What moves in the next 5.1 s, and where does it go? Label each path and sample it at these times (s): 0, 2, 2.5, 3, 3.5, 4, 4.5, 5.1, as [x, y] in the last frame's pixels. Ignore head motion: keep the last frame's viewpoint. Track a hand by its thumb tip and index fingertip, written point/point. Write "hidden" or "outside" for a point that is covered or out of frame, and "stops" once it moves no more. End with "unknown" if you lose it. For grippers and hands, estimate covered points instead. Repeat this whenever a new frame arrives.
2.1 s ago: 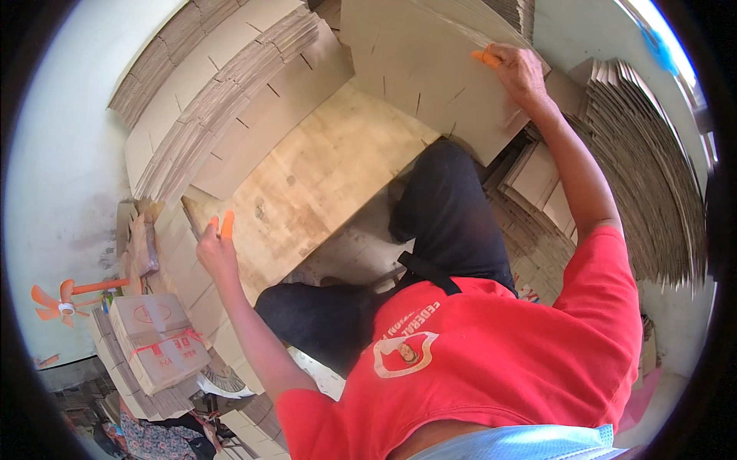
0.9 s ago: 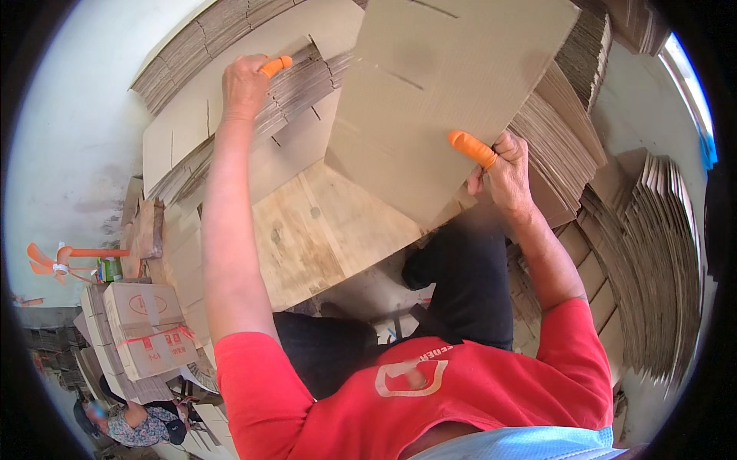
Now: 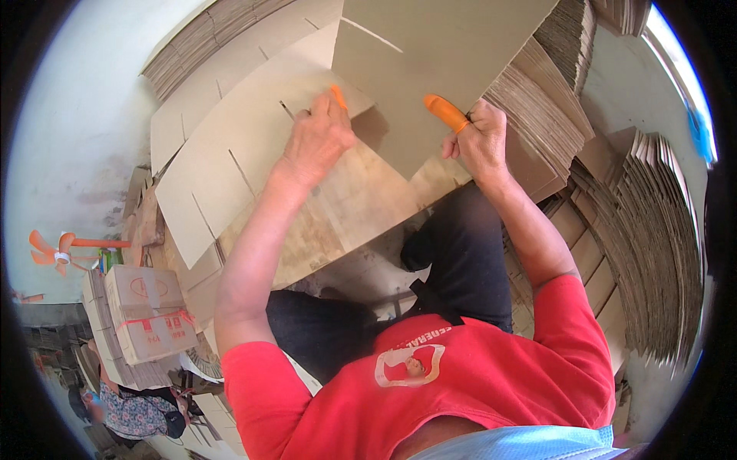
short slotted cardboard sheet: [428, 63] [398, 50] [381, 44] [392, 66] [387, 66] [382, 57] [348, 58] [329, 117]
long slotted cardboard strip: [271, 144] [327, 171] [343, 200] [363, 214] [369, 203] [365, 211] [368, 232] [344, 209]
long slotted cardboard strip: [236, 69] [237, 97] [256, 145] [328, 167] [333, 159] [332, 165] [330, 229] [307, 199]
long slotted cardboard strip: hidden hidden [226, 72] [226, 72] [233, 72] [248, 92] [279, 138] [279, 162]
left hand: [323, 126]/[331, 105] [286, 78]/[297, 54] [332, 133]/[340, 117] [304, 61]/[277, 48] [278, 58]/[279, 58] [307, 77]/[317, 60] [304, 113]/[312, 102] [277, 169]/[241, 163]
right hand: [439, 107]/[434, 101] [410, 124]/[401, 106] [402, 96]/[411, 89] [423, 131]/[417, 108] [411, 128]/[417, 119] [406, 120]/[418, 118] [407, 127]/[405, 119] [347, 111]/[340, 108]

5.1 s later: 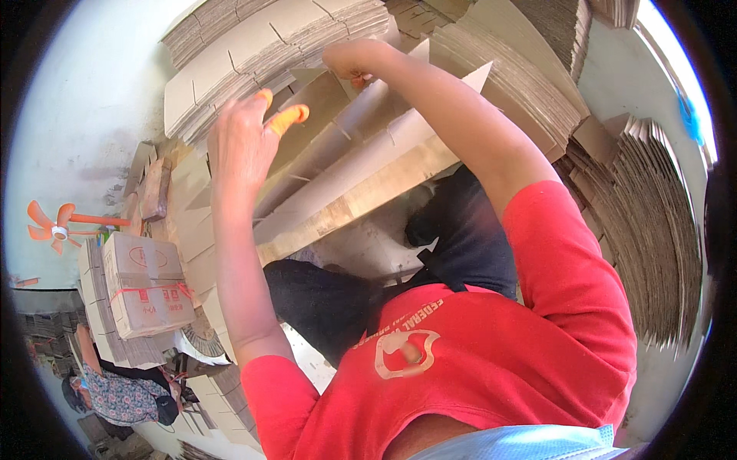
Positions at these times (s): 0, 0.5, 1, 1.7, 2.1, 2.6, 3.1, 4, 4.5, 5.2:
short slotted cardboard sheet: [346, 83] [408, 106] stops
long slotted cardboard strip: [363, 167] [363, 167] [363, 167] [361, 186] [352, 179] [348, 188] stops
long slotted cardboard strip: [328, 144] [327, 143] [336, 135] [291, 173] stops
long slotted cardboard strip: [294, 121] [294, 121] [294, 121] [294, 121] [294, 121] [266, 158] [265, 152] [279, 147] [287, 137] [287, 137]
short slotted cardboard sheet: hidden [472, 98] [484, 98] [388, 84] [365, 90] [361, 110] [352, 122] [361, 136] [365, 142] [365, 142]
short slotted cardboard sheet: hidden hidden hidden hidden hidden hidden hidden hidden [489, 99] [521, 60]
left hand: [303, 113]/[266, 108] [283, 170]/[277, 168] [278, 162]/[274, 148] [349, 180]/[331, 178] [343, 180]/[333, 169] [259, 128]/[257, 122] [269, 147]/[267, 144] [273, 142]/[269, 138] [259, 151]/[244, 139] [261, 201]/[247, 186]
right hand: [362, 79]/[355, 76] [437, 54]/[438, 42] [530, 103]/[533, 88] [455, 58]/[435, 16] [422, 74]/[402, 40] [413, 100]/[395, 72] [402, 127]/[366, 102] [417, 154]/[377, 122] [494, 93]/[493, 75] [539, 58]/[546, 45]

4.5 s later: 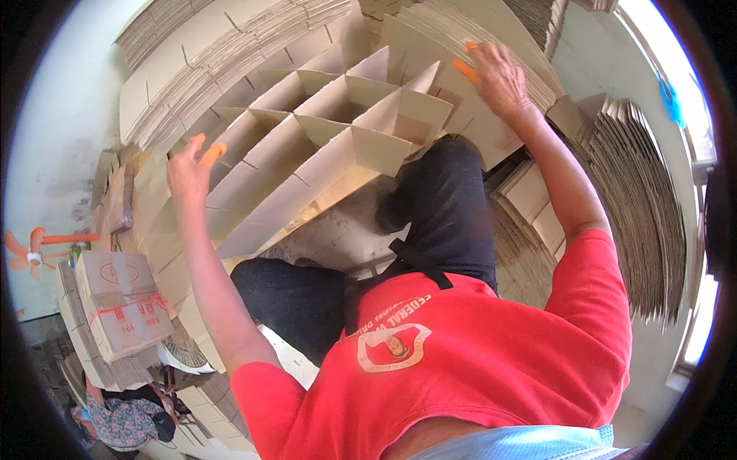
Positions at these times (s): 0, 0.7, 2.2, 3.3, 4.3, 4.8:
long slotted cardboard strip: [322, 170] [322, 170] [284, 198] [295, 207] stops
long slotted cardboard strip: [248, 129] [248, 129] [248, 129] [232, 143] [183, 208] [183, 208]
short slotted cardboard sheet: [461, 80] [497, 40] [258, 147] [286, 169] [281, 173] [281, 173]
short slotted cardboard sheet: hidden hidden hidden [462, 102] [473, 71] [221, 204]
left hand: [218, 147]/[203, 136] [223, 202]/[207, 187] [267, 200]/[262, 197] [203, 168]/[200, 160] [189, 205]/[181, 193] [243, 248]/[221, 236]
right hand: [466, 74]/[465, 55] [516, 38]/[525, 25] [300, 147]/[260, 126] [324, 185]/[291, 161] [521, 63]/[533, 54] [302, 125]/[270, 76]

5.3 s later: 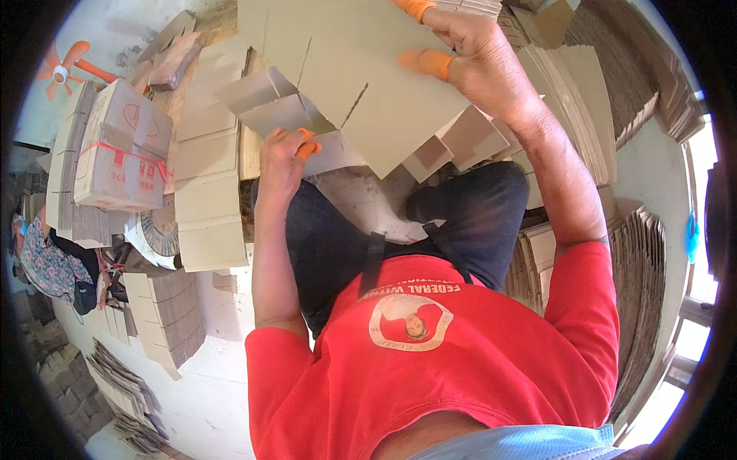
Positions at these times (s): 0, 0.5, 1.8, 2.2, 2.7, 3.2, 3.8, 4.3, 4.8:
short slotted cardboard sheet: [357, 75] [317, 95] hidden hidden hidden hidden hidden hidden hidden
assembled cardboard divider grid: hidden hidden [421, 110] [368, 23] [174, 88] [204, 125] [296, 35] stops
short slotted cardboard sheet: hidden hidden hidden hidden [531, 121] [539, 115] [598, 94] [548, 76] [548, 73]
long slotted cardboard strip: hidden hidden hidden hidden outside outside outside outside [364, 2]
left hand: [311, 147]/[310, 139] [313, 143]/[310, 140] [330, 108]/[340, 62] [293, 58]/[283, 44] [184, 116]/[182, 111] [232, 130]/[218, 139] outside outside [415, 10]/[423, 8]
right hand: [409, 59]/[399, 18] [354, 95]/[340, 72] [392, 118]/[394, 92] [451, 71]/[451, 42] [563, 145]/[573, 129] [574, 130]/[582, 137] [596, 131]/[597, 128] [547, 101]/[545, 97] [543, 89]/[544, 81]

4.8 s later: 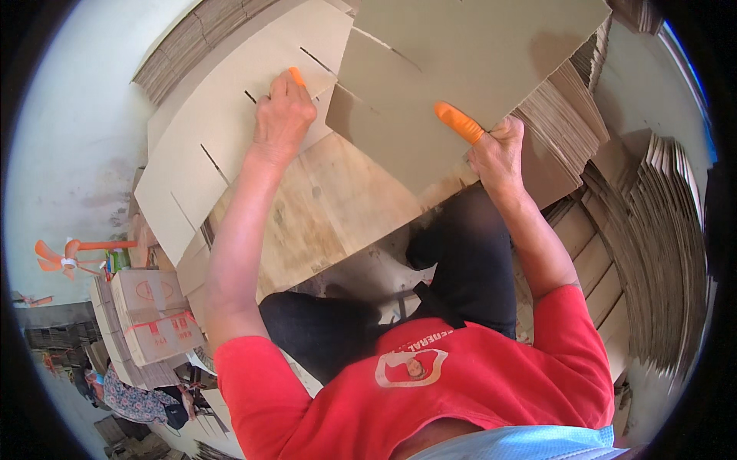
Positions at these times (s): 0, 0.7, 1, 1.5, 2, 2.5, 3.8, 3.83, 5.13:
short slotted cardboard sheet: [455, 75] [410, 62] [416, 69] [416, 68] [417, 65] [384, 64] [383, 69] [380, 69] [391, 127]
long slotted cardboard strip: [248, 115] [305, 195] [321, 194] [333, 185] [330, 181] [344, 206] [373, 219] [372, 220] [350, 227]
long slotted cardboard strip: hidden [219, 80] [219, 80] [232, 71] [237, 101] [256, 154] [333, 176] [332, 177] [324, 197]
long slotted cardboard strip: hidden hidden hidden hidden hidden [219, 82] [226, 88] [224, 89] [281, 199]
left hand: [284, 104]/[289, 97] [369, 184]/[363, 163] [322, 93]/[288, 65] [269, 62]/[269, 60] [287, 86]/[301, 56] [325, 145]/[336, 118] [269, 71]/[274, 59] [268, 73]/[273, 60] [284, 213]/[241, 176]
right hand: [448, 117]/[445, 103] [410, 113]/[407, 97] [399, 122]/[405, 109] [403, 129]/[402, 113] [399, 129]/[397, 110] [400, 109]/[418, 110] [416, 135]/[425, 133] [415, 134]/[423, 133] [348, 131]/[343, 127]

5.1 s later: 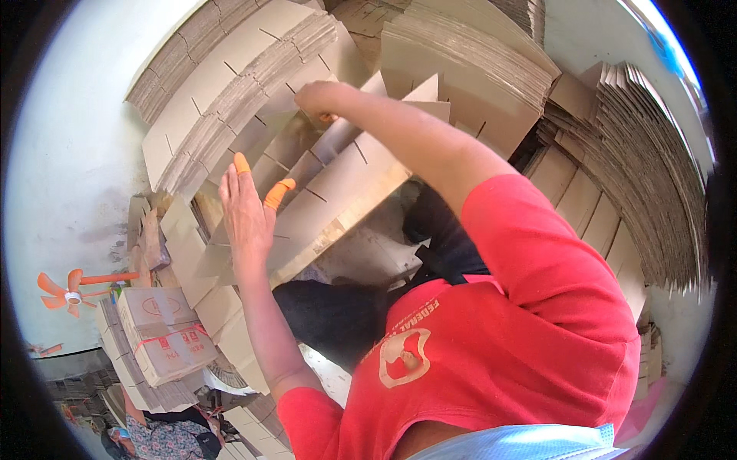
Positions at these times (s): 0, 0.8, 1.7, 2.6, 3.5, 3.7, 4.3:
long slotted cardboard strip: [334, 184] [334, 184] [322, 199] [336, 205] [330, 211] [328, 219] [334, 210]
short slotted cardboard sheet: [461, 98] [461, 98] [344, 110] [335, 120] [311, 141] [321, 132] [334, 160]
left hand: [280, 188]/[237, 160] [283, 185]/[247, 167] [314, 207]/[303, 204] [331, 199]/[322, 194] [331, 197]/[323, 192] [337, 197]/[325, 193] [337, 192]/[327, 192]
right hand: [326, 115]/[320, 114] [473, 96]/[470, 65] [400, 16]/outside [355, 44]/[317, 14] [329, 96]/[292, 79] [342, 85]/[313, 63] [336, 151]/[315, 143]

